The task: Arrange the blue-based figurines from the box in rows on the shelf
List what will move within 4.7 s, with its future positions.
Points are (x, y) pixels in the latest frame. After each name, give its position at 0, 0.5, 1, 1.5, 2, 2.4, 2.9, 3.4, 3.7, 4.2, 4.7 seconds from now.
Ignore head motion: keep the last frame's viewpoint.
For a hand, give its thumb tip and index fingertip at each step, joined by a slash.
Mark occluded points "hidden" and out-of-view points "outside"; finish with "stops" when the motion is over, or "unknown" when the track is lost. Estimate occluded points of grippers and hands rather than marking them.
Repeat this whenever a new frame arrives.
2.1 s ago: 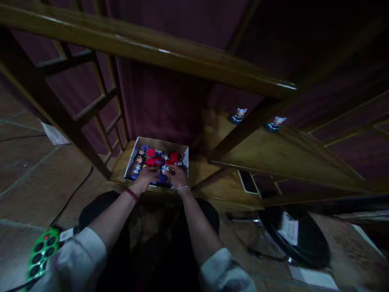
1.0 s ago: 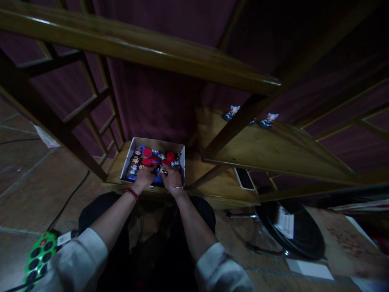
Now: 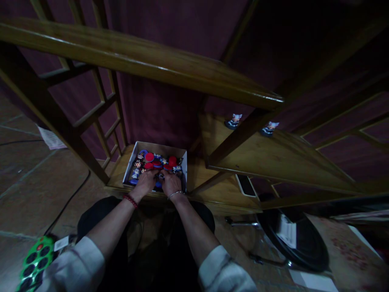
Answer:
white figurine with light blue base: hidden hidden hidden (166, 170) (164, 178) (198, 187) (284, 204) (335, 200) (354, 187) (337, 170) (328, 159)
right hand: (162, 179)/(160, 173) (162, 180)/(160, 176) (164, 179)/(160, 176) (163, 174)/(159, 168) (166, 181)/(165, 165) (202, 198)/(197, 174) (297, 215)/(278, 191) (349, 208)/(318, 189) (372, 199)/(346, 179) (330, 182)/(324, 169) (314, 168)/(321, 158)

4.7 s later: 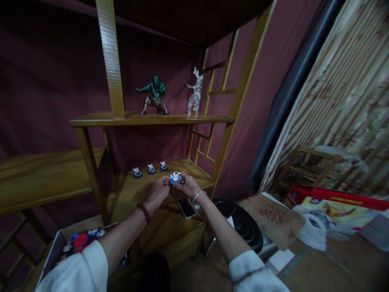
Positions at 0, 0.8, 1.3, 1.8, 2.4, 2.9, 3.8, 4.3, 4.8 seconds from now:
white figurine with light blue base: (176, 178) (179, 168) (178, 164) stops
left hand: (169, 187)/(172, 179) (174, 181)/(179, 172) (174, 179)/(179, 170) (177, 177)/(179, 169) (177, 178)/(179, 171) (177, 178)/(179, 172) (176, 179)/(177, 174) stops
right hand: (172, 186)/(174, 178) (177, 174)/(178, 167) (176, 170)/(177, 163) stops

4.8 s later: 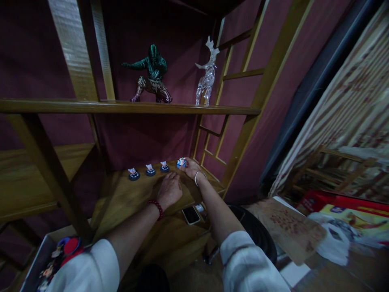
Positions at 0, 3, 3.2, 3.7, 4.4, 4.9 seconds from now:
left hand: (179, 184)/(180, 177) (173, 182)/(171, 176) (172, 181)/(171, 177) (167, 187)/(169, 180) (166, 216)/(175, 207) (150, 254)/(168, 235)
right hand: (180, 168)/(181, 161) (180, 168)/(182, 159) (180, 167)/(182, 158) (189, 169)/(188, 158) (188, 184)/(185, 179) (167, 225)/(158, 220)

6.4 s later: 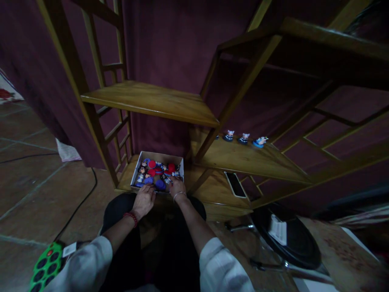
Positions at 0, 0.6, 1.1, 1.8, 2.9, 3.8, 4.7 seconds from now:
dark-haired figurine in white with purple base: (141, 174) (141, 174) (141, 174) hidden (144, 168) (153, 173) hidden
left hand: (155, 192)/(157, 190) (155, 185)/(157, 182) (154, 182)/(156, 178) (143, 174)/(143, 174) (144, 171)/(144, 168) (153, 171)/(155, 165) (155, 171)/(156, 168)
right hand: (171, 183)/(168, 179) (172, 179)/(169, 177) (165, 176)/(163, 173) (159, 178)/(156, 177) (162, 175)/(159, 174) (162, 172)/(159, 170) (163, 173)/(164, 170)

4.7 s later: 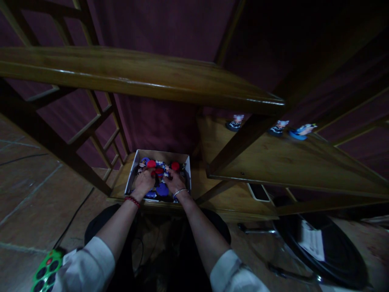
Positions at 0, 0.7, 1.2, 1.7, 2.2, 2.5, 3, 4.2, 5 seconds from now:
left hand: (154, 175)/(155, 170) (160, 176)/(160, 172) (162, 180)/(161, 177) (161, 181)/(166, 177) (160, 181)/(164, 174) (157, 179)/(162, 173) (155, 176)/(160, 171) (153, 175)/(156, 168) (156, 182)/(161, 175)

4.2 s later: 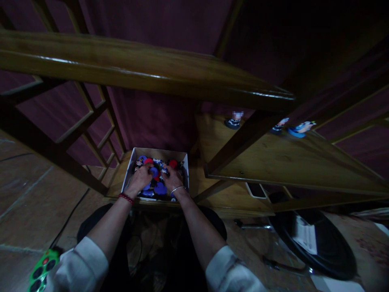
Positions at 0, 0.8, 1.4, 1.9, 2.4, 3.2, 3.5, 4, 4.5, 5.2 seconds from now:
left hand: (150, 173)/(154, 167) (153, 181)/(159, 173) (155, 180)/(159, 172) stops

